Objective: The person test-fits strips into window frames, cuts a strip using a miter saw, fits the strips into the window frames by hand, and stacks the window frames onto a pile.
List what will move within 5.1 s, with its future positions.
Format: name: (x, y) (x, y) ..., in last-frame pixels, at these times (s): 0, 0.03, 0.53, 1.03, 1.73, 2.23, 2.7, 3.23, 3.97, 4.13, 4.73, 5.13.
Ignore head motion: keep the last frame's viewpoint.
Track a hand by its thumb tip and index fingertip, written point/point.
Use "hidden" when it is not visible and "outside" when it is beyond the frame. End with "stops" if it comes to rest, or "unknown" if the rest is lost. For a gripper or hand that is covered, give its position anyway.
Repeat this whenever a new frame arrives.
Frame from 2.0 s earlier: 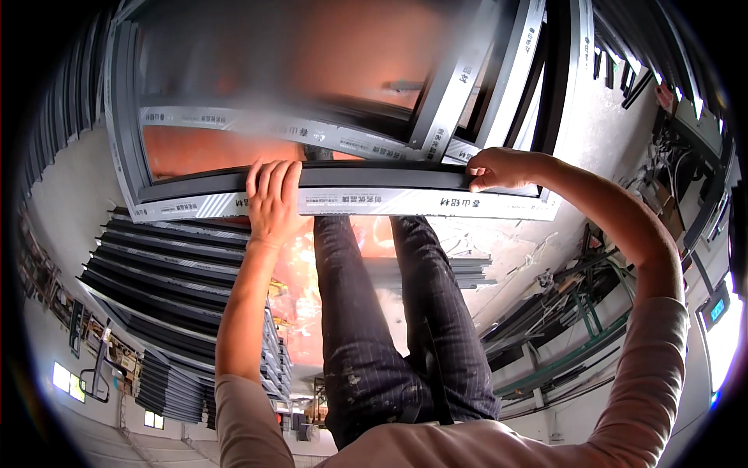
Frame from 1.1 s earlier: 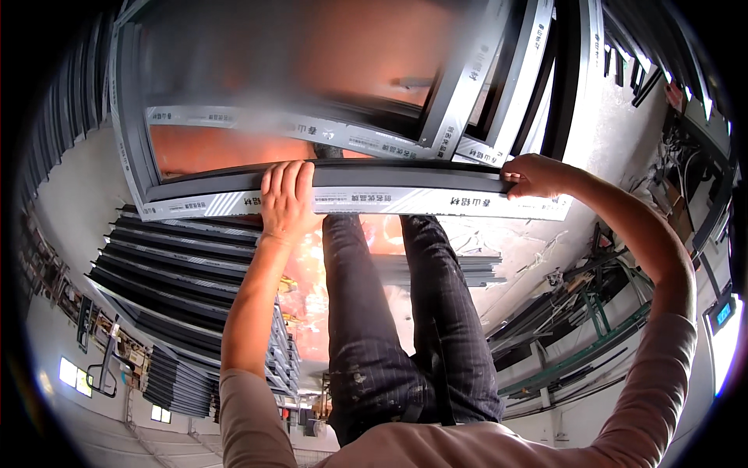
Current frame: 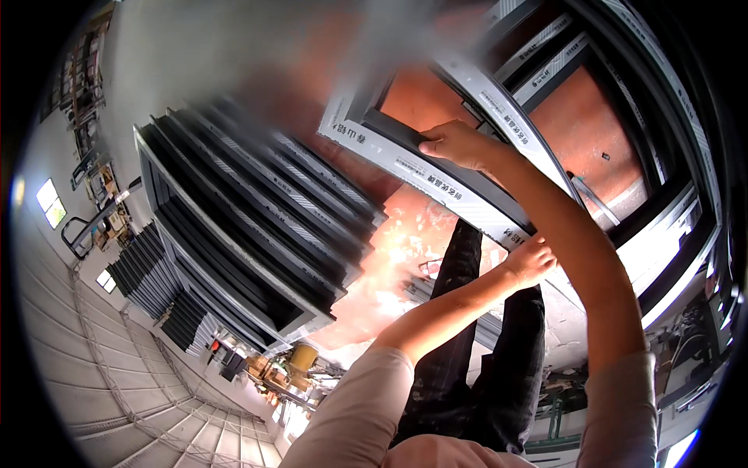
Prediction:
gray window frame with white printed film: (526, 123) (523, 123) (516, 106) (505, 104) (531, 118) (522, 117) (519, 114) (511, 114) (514, 117) (512, 119) (518, 121) (533, 119)
left hand: (553, 262)/(561, 250) (551, 262)/(559, 250) (520, 224)/(529, 208) (514, 215)/(530, 214) (518, 236)/(530, 218) (519, 242)/(529, 224) (525, 244)/(538, 220) (529, 241)/(534, 221) (528, 243)/(535, 222) (524, 245)/(532, 226) (526, 240)/(536, 223) (519, 238)/(531, 219)
right hand: (421, 147)/(419, 146) (419, 148)/(418, 148) (428, 68)/(441, 49) (398, 142)/(406, 144) (398, 133)/(405, 136) (399, 133)/(419, 151) (398, 134)/(432, 148) (401, 142)/(420, 156) (401, 149)/(408, 144) (400, 154)/(407, 140) (394, 157)/(414, 149) (445, 151)/(447, 139)

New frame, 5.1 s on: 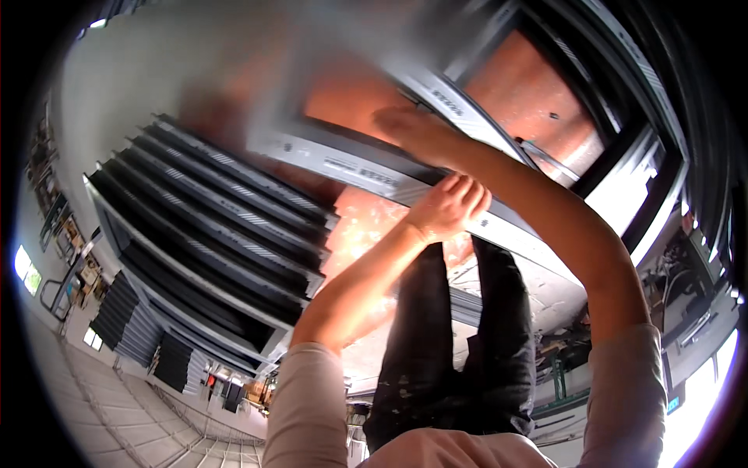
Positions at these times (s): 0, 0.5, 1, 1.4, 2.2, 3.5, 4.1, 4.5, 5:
gray window frame with white printed film: (467, 88) (540, 126) (576, 158) (600, 175) (620, 215) (615, 219) stops
dark gray glazing strip: (435, 178) (490, 210) (535, 226) (560, 241) hidden hidden hidden hidden hidden
left hand: (474, 212)/(483, 190) (452, 211)/(464, 184) (518, 237)/(536, 217) (575, 263)/(577, 243) (602, 276)/(593, 262) (615, 273)/(597, 260) (557, 294)/(561, 295) (454, 291)/(460, 273) (455, 273)/(455, 261)
right hand: (378, 137)/(381, 126) (518, 264)/(546, 215) (585, 268)/(594, 255) (566, 297)/(584, 286) (603, 283)/(594, 274) (601, 280)/(593, 271) (537, 263)/(532, 260) (500, 195)/(495, 196) (523, 273)/(519, 265)

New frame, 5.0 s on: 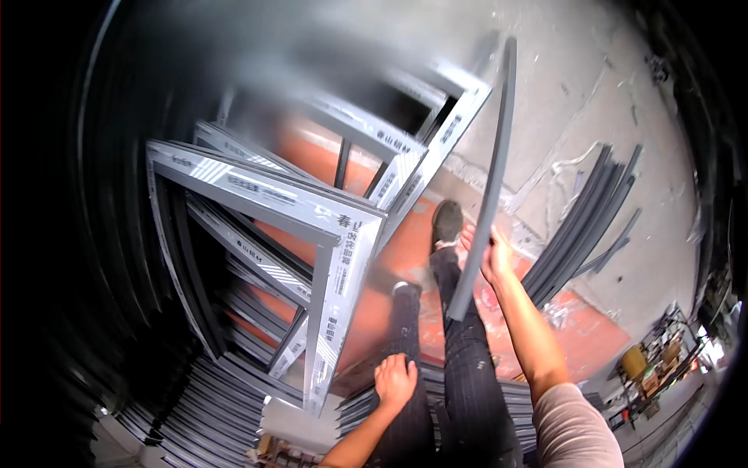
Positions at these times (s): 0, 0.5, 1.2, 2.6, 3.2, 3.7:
gray window frame with white printed film: (257, 269) (257, 269) (257, 269) (247, 299) (254, 286) (252, 287)
long dark gray glazing strip: (494, 181) (539, 98) (242, 304) (218, 247) (221, 242) (212, 250)
left hand: (412, 364)/(403, 358) (471, 364)/(457, 329) (229, 335)/(232, 329) (186, 284)/(181, 279) (216, 274)/(188, 267) (218, 275)/(188, 267)
right hand: (493, 218)/(481, 224) (624, 331)/(636, 322) (273, 309)/(263, 280) (206, 212)/(212, 208) (211, 214)/(218, 203) (192, 208)/(205, 210)

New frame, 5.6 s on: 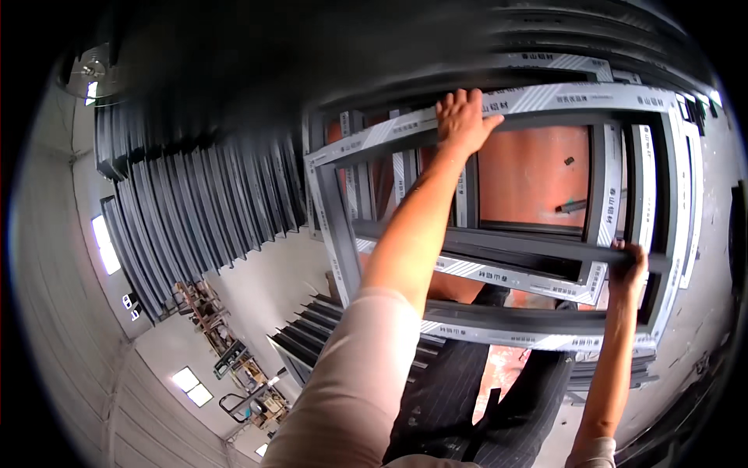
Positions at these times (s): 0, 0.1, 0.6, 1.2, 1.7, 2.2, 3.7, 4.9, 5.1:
gray window frame with white printed film: (497, 216) (495, 206) (541, 212) (604, 263) (604, 263) (604, 263) hidden hidden hidden
long dark gray glazing strip: (508, 242) (517, 239) (558, 326) (601, 435) outside hidden hidden hidden hidden
left hand: (498, 121)/(476, 100) (501, 122)/(479, 101) (509, 139)/(488, 104) (581, 437)/(588, 414) outside unknown
right hand: (629, 242)/(626, 240) (645, 244)/(640, 245) (639, 376)/(638, 378) (643, 444)/(640, 446) unknown

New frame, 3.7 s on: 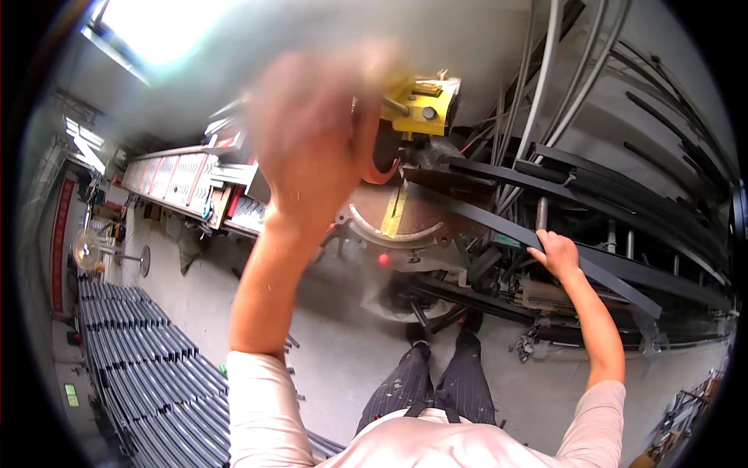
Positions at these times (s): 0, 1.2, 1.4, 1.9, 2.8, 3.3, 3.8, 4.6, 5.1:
long dark gray glazing strip: (532, 240) (511, 210) (513, 209) (510, 207) stops
yellow miter saw head with lever handle: (380, 105) (358, 144) (354, 160) (344, 161) stops
left hand: (370, 89)/(360, 66) (356, 201)/(336, 208) (363, 255)/(348, 260) (359, 273)/(349, 272) (371, 279)/(369, 289) stops
right hand: (533, 252)/(543, 238) (518, 220)/(526, 210) (518, 218)/(526, 208) (516, 213)/(525, 205) (517, 211)/(525, 202) (517, 212)/(526, 202) (518, 212)/(526, 201) (515, 218)/(529, 209) (516, 218)/(530, 209)

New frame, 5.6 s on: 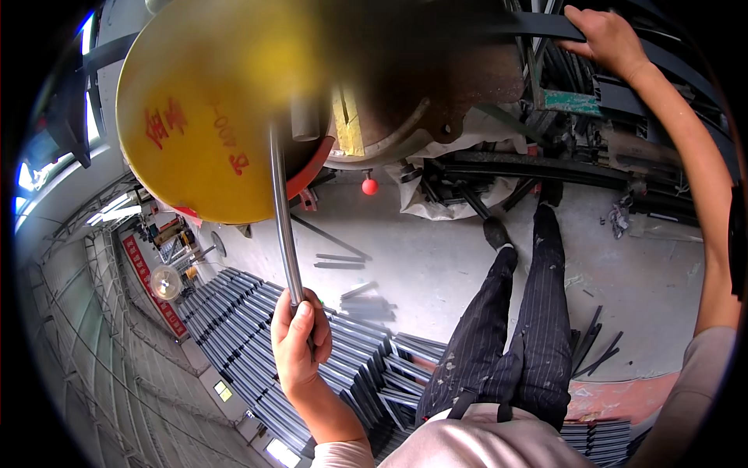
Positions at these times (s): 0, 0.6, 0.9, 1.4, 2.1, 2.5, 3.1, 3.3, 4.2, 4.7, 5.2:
yellow miter saw head with lever handle: (223, 116) (224, 116) (221, 116) (222, 115) (224, 115) (222, 115) (224, 115) (225, 115) (247, 109) (201, 116) (220, 111)

